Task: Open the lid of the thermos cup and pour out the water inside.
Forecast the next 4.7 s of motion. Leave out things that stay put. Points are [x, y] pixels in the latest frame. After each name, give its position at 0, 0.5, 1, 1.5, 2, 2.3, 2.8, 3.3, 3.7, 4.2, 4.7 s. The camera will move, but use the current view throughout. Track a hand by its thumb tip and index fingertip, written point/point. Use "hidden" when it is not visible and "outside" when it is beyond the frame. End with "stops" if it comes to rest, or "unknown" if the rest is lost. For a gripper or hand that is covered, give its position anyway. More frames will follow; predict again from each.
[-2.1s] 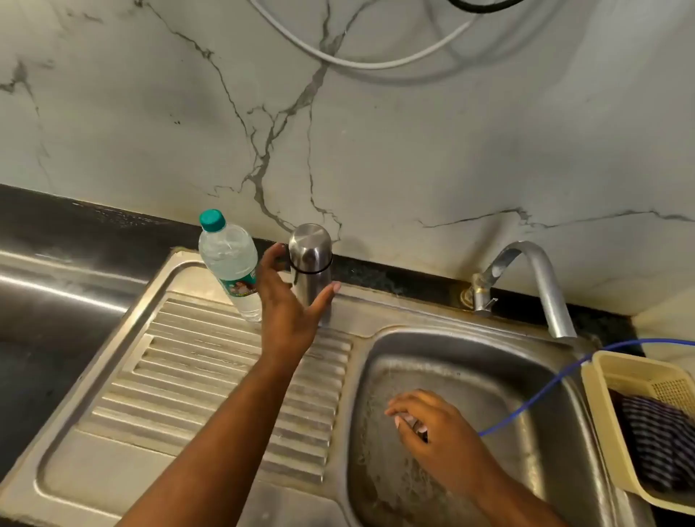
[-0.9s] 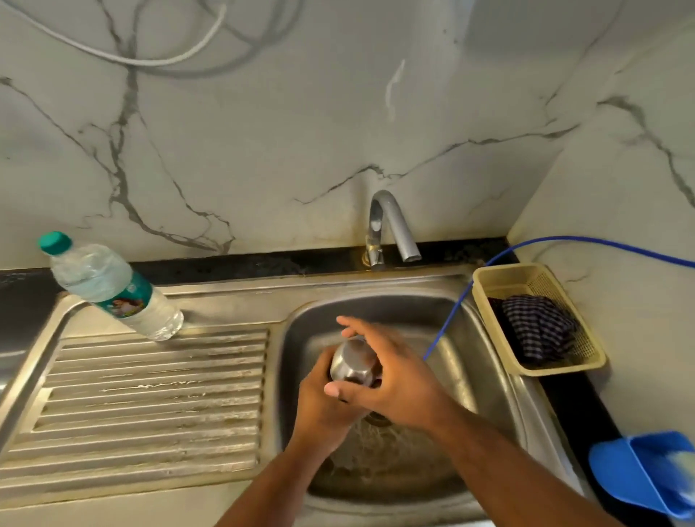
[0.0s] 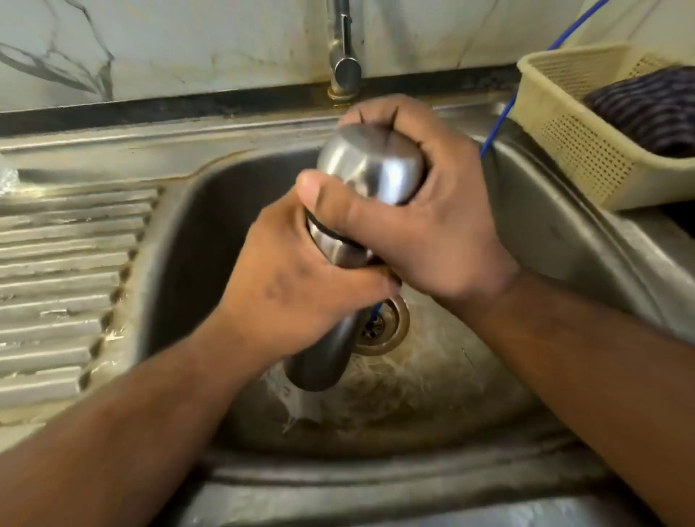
stainless steel thermos body: [335, 310] [318, 371] [297, 394] [288, 352] [263, 354] [288, 356] [288, 352] [274, 342] [280, 336] [270, 312] [267, 307]
steel thermos cup lid: [369, 174] [367, 155] [336, 148] [361, 164] [314, 208] [354, 217] [371, 245] [351, 232] [396, 196] [451, 290] [470, 316]
black thermos stopper: hidden hidden hidden hidden hidden hidden hidden hidden [345, 215] [295, 172] [286, 162]
left hand: [396, 273]/[373, 221] [401, 279]/[405, 211] [403, 292]/[409, 191] [406, 263]/[393, 204] [366, 310]/[375, 239] [389, 304]/[384, 233] [385, 303]/[378, 218] [366, 300]/[361, 223] [369, 299]/[357, 218] [343, 254]/[306, 193] [344, 246]/[303, 186]
right hand: [314, 186]/[346, 153] [285, 184]/[321, 119] [248, 181]/[273, 108] [268, 105]/[363, 131] [253, 175]/[296, 185] [275, 201]/[324, 176] [303, 231]/[354, 178] [293, 250]/[356, 209] [401, 248]/[369, 135] [455, 298]/[469, 279] [462, 307]/[469, 253]

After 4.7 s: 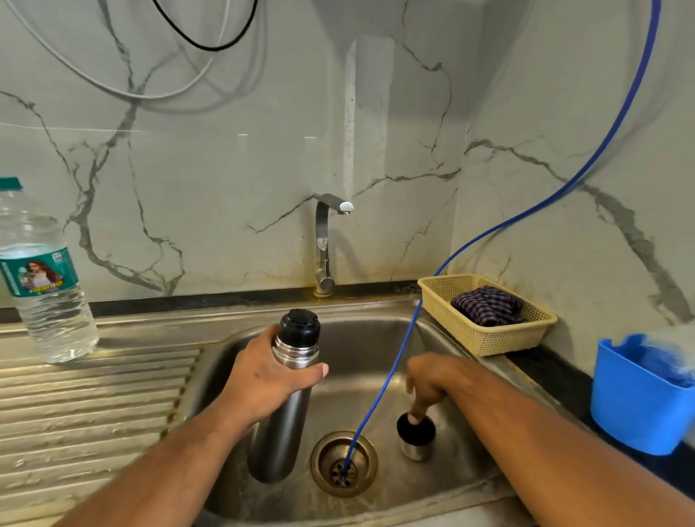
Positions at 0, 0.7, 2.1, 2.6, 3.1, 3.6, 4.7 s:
stainless steel thermos body: [282, 413] [337, 415] [340, 379] [335, 382] [337, 389] stops
black thermos stopper: [300, 328] [382, 307] [325, 281] [333, 280] [336, 285] [326, 297] [327, 296]
left hand: [329, 373]/[306, 341] [357, 330]/[340, 285] [331, 301]/[322, 275] [325, 306]/[325, 274] [327, 310]/[329, 279] [337, 306]/[324, 290] [351, 305]/[321, 279]
right hand: [408, 427]/[410, 391] [325, 441]/[306, 399] [312, 392]/[328, 359] [309, 400]/[319, 363] [312, 404]/[320, 367] [317, 409]/[321, 368] [318, 407]/[324, 364]

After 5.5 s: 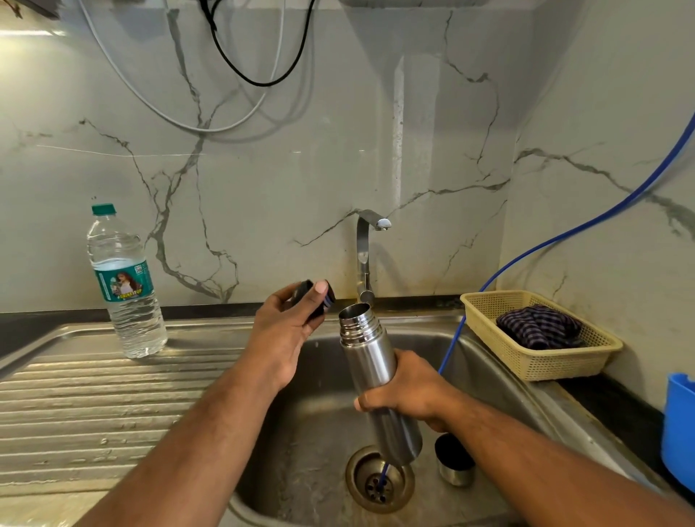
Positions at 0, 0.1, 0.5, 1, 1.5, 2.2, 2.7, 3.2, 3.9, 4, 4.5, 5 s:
stainless steel thermos body: [380, 386] [384, 382] [394, 379] [397, 379] [413, 375] [410, 384] stops
black thermos stopper: [312, 299] [313, 326] [323, 432] [328, 471] [364, 484] stops
left hand: [323, 291]/[308, 288] [329, 312]/[313, 306] [337, 448]/[327, 422] [318, 496]/[331, 467] [339, 438]/[336, 397] [322, 402]/[315, 380] [319, 401]/[320, 374] [322, 396]/[326, 370] stops
right hand: [356, 407]/[368, 359] [360, 403]/[372, 357] [372, 399]/[385, 356] [378, 398]/[390, 359] [388, 392]/[399, 346] [400, 413]/[399, 360] [401, 423]/[397, 369] stops

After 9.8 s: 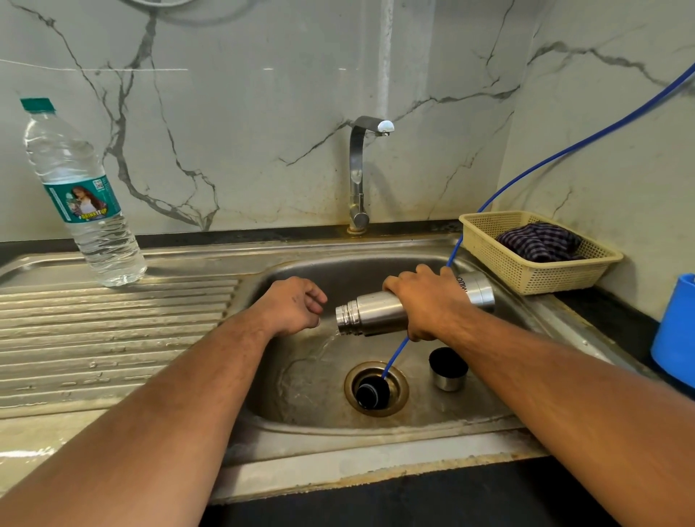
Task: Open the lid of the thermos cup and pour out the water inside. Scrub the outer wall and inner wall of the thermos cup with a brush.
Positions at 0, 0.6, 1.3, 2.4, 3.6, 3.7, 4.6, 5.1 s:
stainless steel thermos body: [415, 305] [416, 296] [404, 285] [385, 267] [409, 242] [412, 229] [395, 276] [389, 287]
left hand: [319, 325]/[327, 301] [319, 321]/[327, 300] [315, 319]/[325, 297] [383, 309]/[358, 262] [405, 281]/[379, 229] [400, 261]/[367, 222] [411, 270]/[373, 218] [409, 278]/[369, 219]
right hand: [411, 333]/[390, 289] [412, 317]/[387, 279] [397, 311]/[368, 268] [407, 216]/[425, 215] [429, 204]/[483, 185] [448, 195]/[493, 191] outside outside

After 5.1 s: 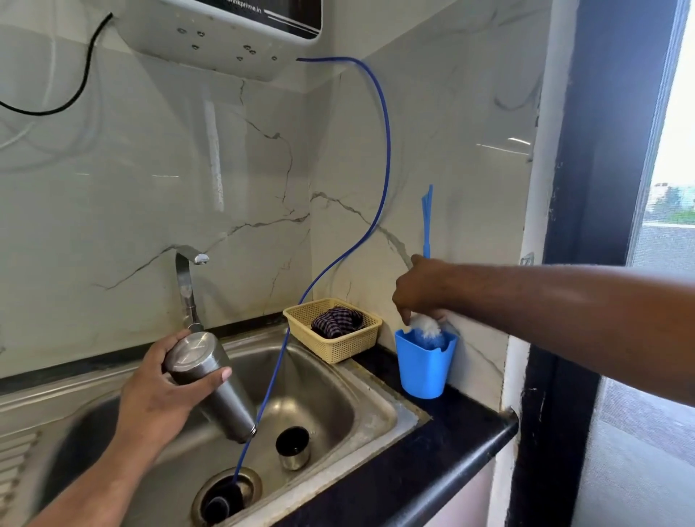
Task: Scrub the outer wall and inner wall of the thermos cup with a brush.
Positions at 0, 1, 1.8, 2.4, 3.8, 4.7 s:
stainless steel thermos body: [215, 389] [188, 403] [168, 422] [158, 415] [146, 433] [145, 424]
blue and white bottle brush: [427, 285] [285, 246] [230, 341] [207, 329] [185, 351] [202, 374]
left hand: [230, 377]/[192, 335] [211, 381]/[175, 342] [198, 391]/[147, 342] [99, 333]/[147, 343] [106, 348]/[152, 363] [113, 344]/[154, 359]
right hand: [439, 306]/[408, 315] [284, 277]/[254, 248] [224, 360]/[201, 326] [204, 352]/[193, 323] [183, 370]/[169, 334] [209, 404]/[178, 374]

